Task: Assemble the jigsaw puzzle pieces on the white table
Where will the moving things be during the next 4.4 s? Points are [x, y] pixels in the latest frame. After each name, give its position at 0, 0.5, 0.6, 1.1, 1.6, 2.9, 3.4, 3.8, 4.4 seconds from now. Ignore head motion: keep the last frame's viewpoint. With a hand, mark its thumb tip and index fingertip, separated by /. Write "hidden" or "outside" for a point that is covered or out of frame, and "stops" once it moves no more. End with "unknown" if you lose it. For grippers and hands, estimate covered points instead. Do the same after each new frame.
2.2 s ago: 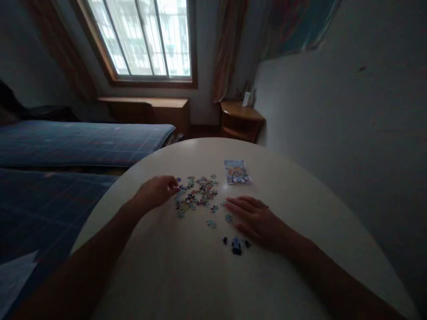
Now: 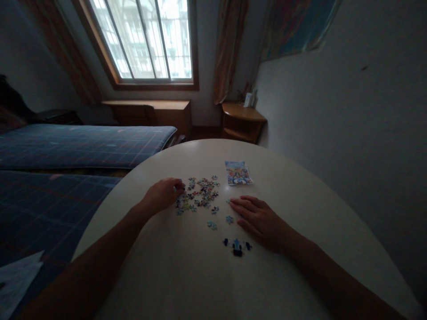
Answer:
pale blue-green puzzle piece: hidden hidden hidden hidden hidden hidden [229, 210] [218, 211] hidden
left hand: [181, 190]/[182, 190] [200, 207]/[204, 208] [198, 203]/[199, 206] [196, 194]/[199, 194] [204, 204]/[210, 199] [198, 192]/[203, 187] [229, 210]/[222, 204] [224, 211]/[226, 210] [223, 222]/[230, 224]
right hand: [238, 220]/[229, 205] [238, 220]/[229, 205] [238, 220]/[229, 205] [237, 220]/[228, 204] [238, 221]/[229, 205] [240, 219]/[231, 205] [235, 220]/[234, 206] [242, 218]/[240, 214] [240, 222]/[237, 218]

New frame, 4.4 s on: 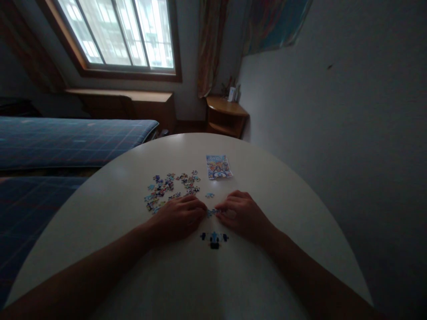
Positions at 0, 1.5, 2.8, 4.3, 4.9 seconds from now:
left hand: [201, 216]/[208, 218] [205, 226]/[215, 218] [209, 224]/[220, 211] [205, 214]/[208, 213] [207, 211]/[212, 212]
right hand: [218, 215]/[216, 211] [226, 213]/[222, 205] [229, 210]/[227, 211] [217, 219]/[216, 215] [217, 214]/[213, 203]

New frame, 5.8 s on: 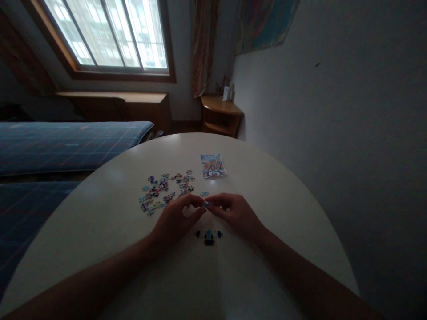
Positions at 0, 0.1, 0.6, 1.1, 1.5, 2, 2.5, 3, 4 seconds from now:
left hand: [200, 207]/[201, 204] [201, 208]/[203, 206] [202, 211]/[202, 210] [203, 211]/[204, 210] [203, 211]/[204, 210] [201, 212]/[205, 211] [202, 226]/[214, 217] [202, 231]/[218, 218] [201, 225]/[214, 216]
right hand: [208, 207]/[203, 201] [207, 209]/[202, 202] [220, 214]/[214, 208] [217, 212]/[212, 212] [217, 212]/[210, 211] [217, 214]/[211, 215] [227, 212]/[222, 211] [241, 202]/[235, 196] [235, 202]/[233, 200]

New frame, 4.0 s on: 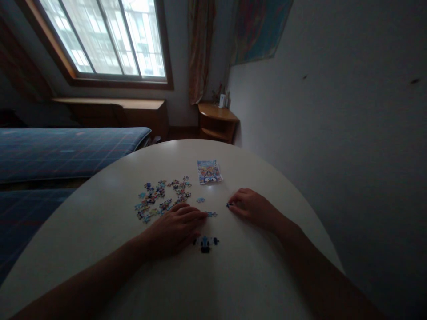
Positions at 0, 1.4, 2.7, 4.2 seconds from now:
left hand: [198, 231]/[210, 222] [175, 204]/[184, 196] [171, 194]/[177, 185] [149, 189]/[152, 189]
right hand: [231, 207]/[229, 206] [233, 206]/[228, 202] [232, 205]/[229, 203] [234, 197]/[229, 198]

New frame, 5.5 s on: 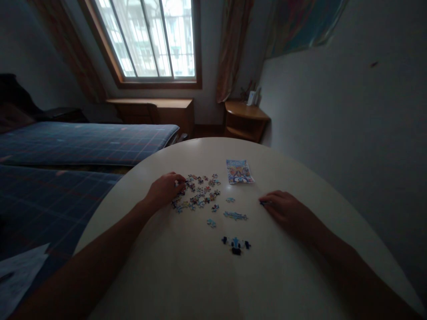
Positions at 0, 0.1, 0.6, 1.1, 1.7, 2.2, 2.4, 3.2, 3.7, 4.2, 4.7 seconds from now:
blue and white patterned puzzle piece: [179, 182] [179, 182] [177, 182] [187, 192] [195, 202] [194, 202] [198, 203] [230, 211] [237, 207] [240, 205] [240, 205]
left hand: [184, 185]/[184, 183] [183, 185]/[184, 183] [180, 183]/[182, 182] [194, 194]/[194, 193] [199, 206]/[199, 207] [199, 208]/[200, 204] [198, 208]/[199, 204] [227, 212]/[223, 215] [213, 223]/[212, 218] [209, 228]/[211, 226] [208, 229]/[208, 225]
right hand: [267, 204]/[259, 202] [266, 204]/[259, 202] [264, 206]/[257, 202] [264, 206]/[256, 204] [252, 213]/[244, 207] [243, 223]/[235, 214] [243, 222]/[235, 213] [231, 226]/[230, 209] [238, 212]/[234, 204] [241, 208]/[237, 202] [242, 208]/[237, 201]

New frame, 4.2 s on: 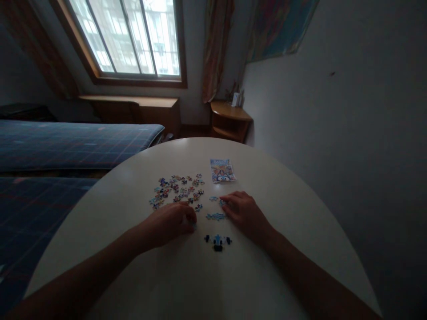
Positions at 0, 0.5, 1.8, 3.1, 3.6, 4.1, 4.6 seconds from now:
left hand: [191, 228]/[194, 226] [190, 229]/[191, 225] [195, 222]/[196, 223] stops
right hand: [223, 206]/[219, 200] [224, 206]/[219, 199] [224, 205]/[219, 197] [222, 204]/[216, 197] [224, 203]/[219, 199] [223, 204]/[217, 201] [218, 210]/[214, 208]

